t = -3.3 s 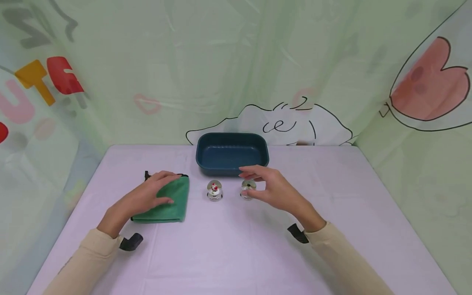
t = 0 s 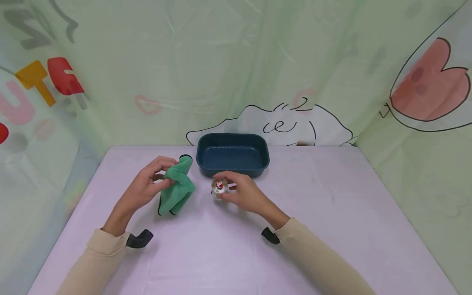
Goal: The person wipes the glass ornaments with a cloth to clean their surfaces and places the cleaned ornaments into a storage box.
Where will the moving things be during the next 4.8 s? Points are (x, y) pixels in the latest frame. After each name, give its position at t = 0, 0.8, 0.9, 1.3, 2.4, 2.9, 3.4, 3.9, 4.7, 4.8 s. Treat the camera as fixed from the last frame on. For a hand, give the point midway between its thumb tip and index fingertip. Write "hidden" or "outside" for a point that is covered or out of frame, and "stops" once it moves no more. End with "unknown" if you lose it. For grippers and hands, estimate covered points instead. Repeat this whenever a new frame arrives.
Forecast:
green cloth with black trim: (176, 186) (194, 174) (199, 172) (214, 173) (215, 171) (216, 173) (215, 171) (215, 173) stops
snow globe with red figure: (220, 188) (234, 176) (234, 174) (236, 169) (230, 159) stops
left hand: (188, 174) (203, 161) (208, 159) (223, 161) (229, 158) (228, 159) (228, 158) (229, 160) (232, 164) (233, 164)
right hand: (227, 188) (241, 175) (244, 175) (243, 169) (242, 162) (246, 161) stops

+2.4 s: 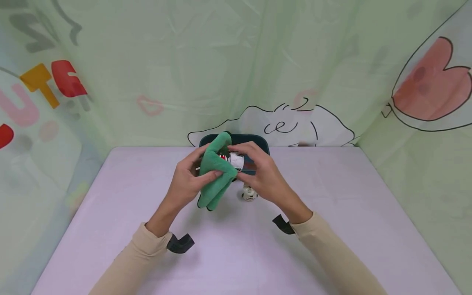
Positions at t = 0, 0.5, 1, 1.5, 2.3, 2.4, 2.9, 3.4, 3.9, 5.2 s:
left hand: (230, 159) (229, 159) (229, 158) (229, 160) (232, 164) (233, 165) (233, 168) (228, 163) (224, 159) (227, 162)

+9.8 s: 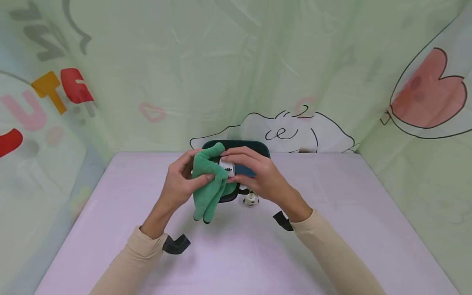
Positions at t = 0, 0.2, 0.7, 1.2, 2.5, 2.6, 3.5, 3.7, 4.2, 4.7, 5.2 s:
left hand: (221, 165) (222, 163) (225, 163) (226, 166) (227, 170) (226, 169) (225, 164) (228, 165) (228, 167) (229, 168) (230, 171)
right hand: (237, 172) (238, 172) (240, 172) (240, 168) (242, 173) (241, 174) (242, 174) (243, 173) (244, 171) (243, 168) (245, 166)

